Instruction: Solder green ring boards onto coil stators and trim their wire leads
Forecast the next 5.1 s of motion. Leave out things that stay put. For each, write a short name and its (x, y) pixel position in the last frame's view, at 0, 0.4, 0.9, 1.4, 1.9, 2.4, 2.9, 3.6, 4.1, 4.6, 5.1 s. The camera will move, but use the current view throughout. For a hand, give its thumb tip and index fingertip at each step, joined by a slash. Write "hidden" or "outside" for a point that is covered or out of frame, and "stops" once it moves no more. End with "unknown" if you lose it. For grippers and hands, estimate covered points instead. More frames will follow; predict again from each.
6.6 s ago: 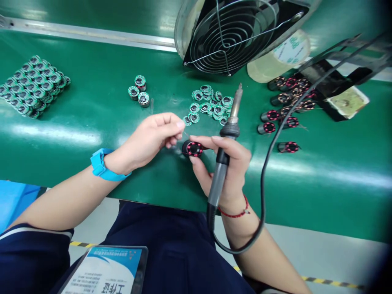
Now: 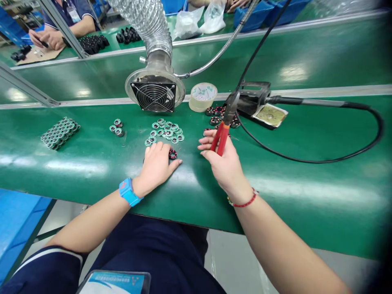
red-handled wire cutters: (224, 129) (215, 133) (196, 147) (188, 153) (187, 155) (191, 153) (191, 154) (194, 153) (189, 155) (215, 144) (227, 152)
red and black coil stator: (173, 154) (164, 141) (154, 150) (153, 148) (153, 149) hidden hidden (146, 143) (146, 143) (158, 150) (177, 155)
left hand: (179, 160)/(171, 153) (175, 146)/(173, 143) (159, 143)/(160, 147) (158, 141)/(158, 149) (160, 143)/(157, 149) (158, 139)/(161, 148) (159, 141)/(161, 149) (160, 142)/(160, 147) (160, 141)/(159, 148) (163, 156)/(168, 148) (175, 161)/(179, 149)
right hand: (203, 152)/(205, 135) (200, 151)/(200, 134) (198, 159)/(189, 141) (192, 160)/(183, 146) (191, 160)/(182, 151) (198, 162)/(184, 146) (198, 163)/(183, 148) (199, 163)/(184, 146) (196, 162)/(182, 147) (208, 154)/(207, 140) (225, 162)/(225, 150)

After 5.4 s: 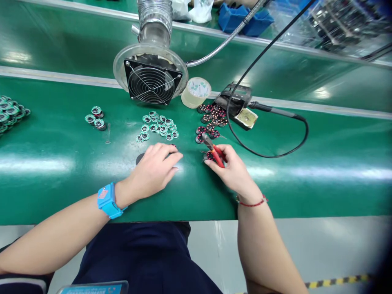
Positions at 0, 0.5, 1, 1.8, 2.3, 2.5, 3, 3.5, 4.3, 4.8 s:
red-handled wire cutters: (213, 149) (203, 144) (203, 145) (215, 148) (209, 157) (247, 148) (206, 159) (234, 160) (198, 178) (199, 178)
red and black coil stator: (209, 157) (179, 162) (175, 161) (185, 166) (180, 172) (183, 171) (179, 172) (166, 162) (161, 164) (162, 165)
left hand: (175, 167)/(180, 158) (177, 166)/(181, 157) (174, 165)/(180, 156) (179, 161)/(178, 158) (186, 178)/(176, 170) (187, 178)/(177, 167) (184, 177)/(180, 169) (175, 167)/(170, 170) (177, 168)/(179, 178) (177, 170)/(181, 179)
right hand: (204, 161)/(210, 152) (177, 164)/(184, 154) (176, 157)/(186, 151) (185, 162)/(194, 155) (180, 165)/(189, 160) (203, 159)/(214, 155) (179, 171)/(188, 162) (205, 171)/(211, 162) (200, 182)/(192, 169) (201, 181)/(194, 171)

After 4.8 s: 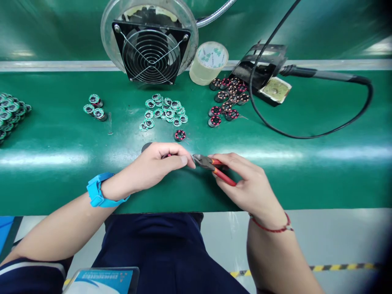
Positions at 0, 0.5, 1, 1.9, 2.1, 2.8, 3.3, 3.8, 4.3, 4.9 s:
red-handled wire cutters: (214, 167) (212, 166) (218, 163) (224, 156) (235, 144) (210, 129) (260, 130) (228, 136) (257, 121) (224, 144)
red and black coil stator: (167, 155) (168, 158) (172, 165) (179, 163) (187, 169) (182, 151) hidden hidden hidden hidden
red and black coil stator: (214, 121) (214, 121) (214, 121) (214, 121) (214, 121) (207, 132) (192, 148) (192, 147) (187, 152) (188, 159)
left hand: (187, 159)/(193, 170) (188, 161)/(195, 172) (184, 150)/(191, 168) (191, 167)/(193, 165) (189, 176)/(192, 169) (186, 159)/(192, 143) (193, 154)/(189, 143) (194, 153)/(191, 143) (195, 159)/(185, 147) (194, 167)/(189, 155)
right hand: (216, 170)/(207, 160) (216, 170)/(205, 159) (218, 167)/(210, 156) (222, 164)/(217, 153) (228, 153)/(228, 141) (207, 138)/(209, 130) (204, 147)/(210, 139) (198, 154)/(206, 144) (213, 148)/(224, 137) (196, 160)/(204, 151)

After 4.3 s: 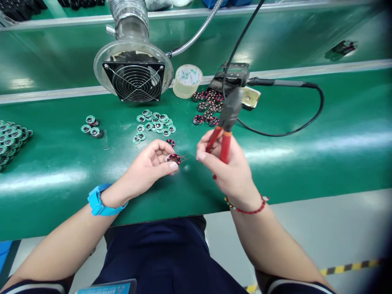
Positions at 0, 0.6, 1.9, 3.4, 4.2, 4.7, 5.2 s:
red-handled wire cutters: (224, 128) (204, 149) (197, 169) (205, 169) (197, 171) (196, 171) (232, 166)
red and black coil stator: (174, 159) (175, 165) (154, 161) (160, 154) (158, 158) (157, 158) (170, 155)
left hand: (181, 164)/(173, 155) (181, 172)/(176, 161) (173, 159)/(179, 166) (175, 158)/(179, 157) (173, 159)/(172, 163) (172, 159)/(170, 165) (178, 175)/(180, 172)
right hand: (195, 154)/(202, 143) (183, 165)/(188, 157) (198, 174)/(192, 166) (203, 173)/(197, 166) (199, 177)/(192, 168) (200, 177)/(192, 169) (224, 171)/(224, 161)

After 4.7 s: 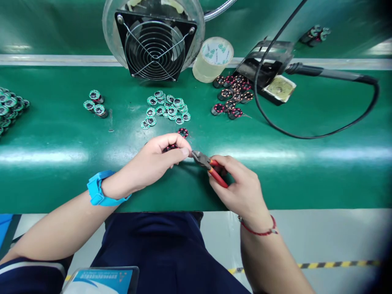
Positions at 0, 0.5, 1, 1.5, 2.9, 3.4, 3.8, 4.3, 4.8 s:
red-handled wire cutters: (209, 167) (250, 166) (252, 170) (250, 167) (206, 129) (199, 164) (197, 168) stops
red and black coil stator: (170, 148) (184, 146) (195, 144) (204, 143) stops
red and black coil stator: (218, 109) (218, 109) (218, 109) (221, 100) (148, 155) (144, 151) (147, 151) (150, 153) (151, 154)
left hand: (188, 151)/(185, 157) (188, 169)/(191, 165) (209, 144)/(214, 124) (224, 111)/(225, 105) (156, 156)/(156, 159) (167, 147)/(170, 161) (171, 147)/(169, 162) (174, 148)/(179, 161) (174, 149)/(178, 163)
right hand: (212, 173)/(206, 164) (240, 170)/(242, 159) (247, 176)/(250, 165) (249, 176)/(252, 162) (165, 144)/(180, 134) (196, 171)/(193, 156) (199, 174)/(192, 159) stops

